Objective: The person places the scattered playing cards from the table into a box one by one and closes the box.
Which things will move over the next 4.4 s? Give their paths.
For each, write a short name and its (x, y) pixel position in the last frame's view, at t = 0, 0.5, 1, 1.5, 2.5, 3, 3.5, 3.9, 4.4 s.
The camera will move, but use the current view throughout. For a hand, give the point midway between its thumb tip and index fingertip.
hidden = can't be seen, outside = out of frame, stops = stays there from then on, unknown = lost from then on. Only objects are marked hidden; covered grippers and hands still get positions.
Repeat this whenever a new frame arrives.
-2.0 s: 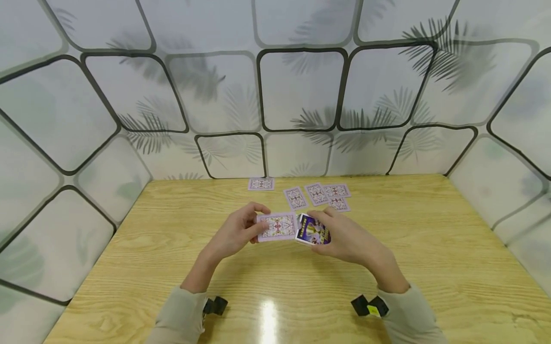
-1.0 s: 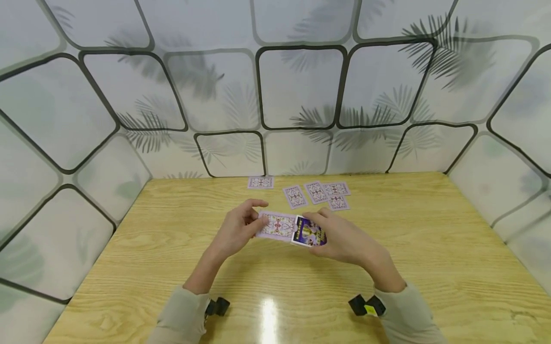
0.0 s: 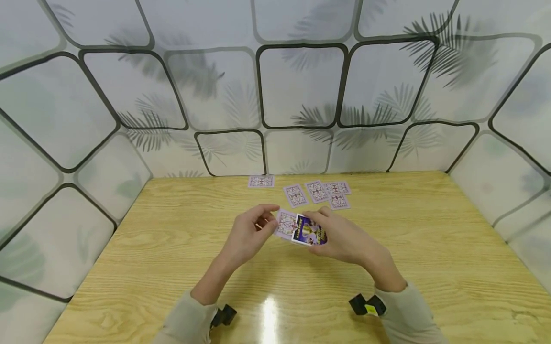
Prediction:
pink-backed playing card: (262, 181) (262, 181) (262, 181) (262, 181) (262, 181) (262, 181) (262, 181) (254, 189) (250, 206)
left hand: (279, 216) (284, 220) (292, 225) (297, 230) (279, 208) (245, 193) (258, 191) (249, 199) (244, 210)

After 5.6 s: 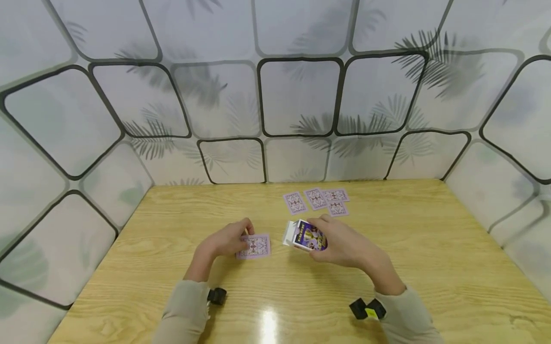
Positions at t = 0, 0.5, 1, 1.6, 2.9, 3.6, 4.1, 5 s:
pink-backed playing card: (253, 247) (255, 239) (263, 226) (269, 229) (274, 235) (279, 229) (287, 229) (290, 228)
left hand: (250, 240) (251, 231) (259, 218) (265, 219) (271, 223) (265, 217) (273, 224) (289, 233)

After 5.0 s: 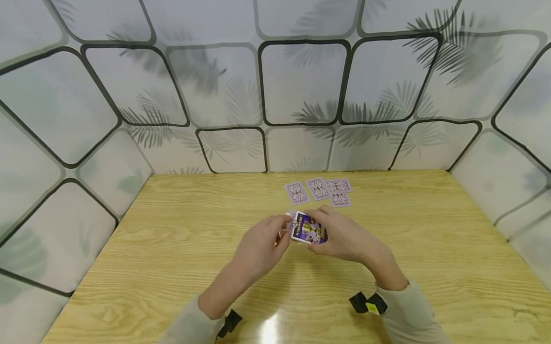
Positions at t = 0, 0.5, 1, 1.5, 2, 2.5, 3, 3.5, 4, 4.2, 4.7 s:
purple playing card box: (309, 228) (310, 229) (310, 222) (308, 209) (302, 202) (288, 207) (277, 207) (272, 203) (252, 201) (251, 203) (251, 212)
left hand: (291, 227) (300, 236) (296, 230) (297, 225) (294, 213) (285, 208) (281, 207) (276, 207) (256, 201) (254, 203) (255, 212)
right hand: (306, 230) (306, 230) (305, 223) (305, 209) (302, 205) (297, 211) (283, 224) (281, 228) (300, 217) (305, 210) (294, 204)

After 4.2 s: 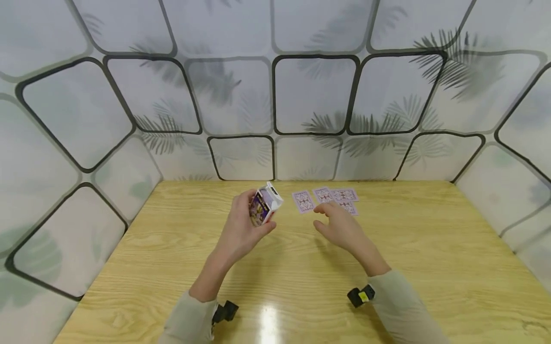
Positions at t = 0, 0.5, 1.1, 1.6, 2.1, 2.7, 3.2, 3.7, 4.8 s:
purple playing card box: (263, 207) (262, 217) (262, 219) (263, 222) (265, 225) (264, 225) (264, 226) (267, 228) (273, 231)
pink-backed playing card: (304, 202) (302, 201) (301, 210) (306, 218) (308, 225) (309, 228) (313, 231) (319, 231) (308, 220)
left hand: (266, 208) (267, 216) (267, 219) (267, 223) (268, 226) (267, 226) (267, 227) (270, 229) (279, 233)
right hand: (314, 217) (302, 210) (308, 214) (313, 223) (317, 231) (322, 234) (323, 235) (326, 232) (314, 208)

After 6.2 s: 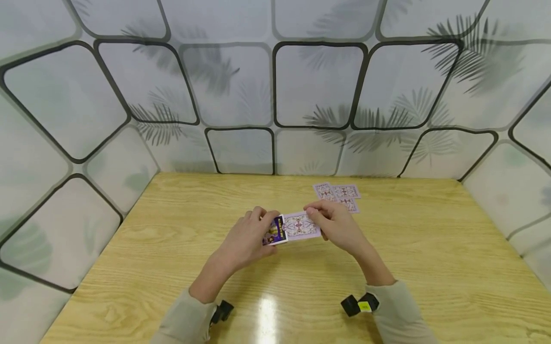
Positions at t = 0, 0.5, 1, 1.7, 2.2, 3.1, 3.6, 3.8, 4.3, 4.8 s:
pink-backed playing card: (300, 226) (292, 225) (291, 226) (289, 227) (289, 227) hidden hidden hidden hidden hidden
pink-backed playing card: (349, 204) (349, 204) (349, 204) (349, 204) (349, 204) (349, 204) (349, 204) (346, 205) (349, 214) (348, 219)
pink-backed playing card: (346, 192) (346, 192) (346, 192) (346, 192) (346, 192) (346, 192) (346, 192) (346, 192) (348, 200) (346, 206)
right hand: (305, 211) (305, 211) (302, 215) (293, 218) (288, 221) (311, 211) (341, 220) (341, 222) (346, 228) (350, 228)

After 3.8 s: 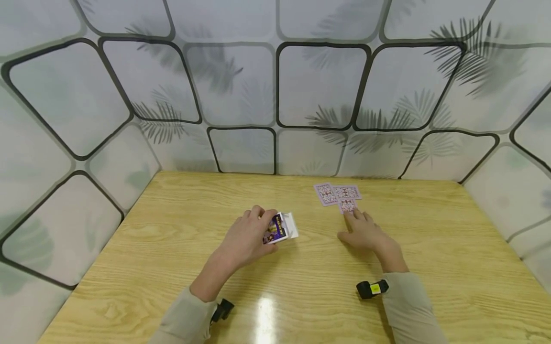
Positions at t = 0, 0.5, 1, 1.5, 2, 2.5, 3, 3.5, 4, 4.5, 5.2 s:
pink-backed playing card: (348, 205) (350, 214) (349, 220) (347, 222) (355, 230) (355, 232) (349, 232) (344, 210) (322, 211) (305, 218) (308, 226)
pink-backed playing card: (347, 193) (349, 200) (347, 206) (344, 209) (345, 209) (345, 209) (345, 209) hidden hidden hidden hidden
right hand: (342, 223) (347, 228) (350, 229) (354, 230) (361, 233) (363, 237) (359, 228) (354, 211) (334, 210) (318, 218) (318, 218)

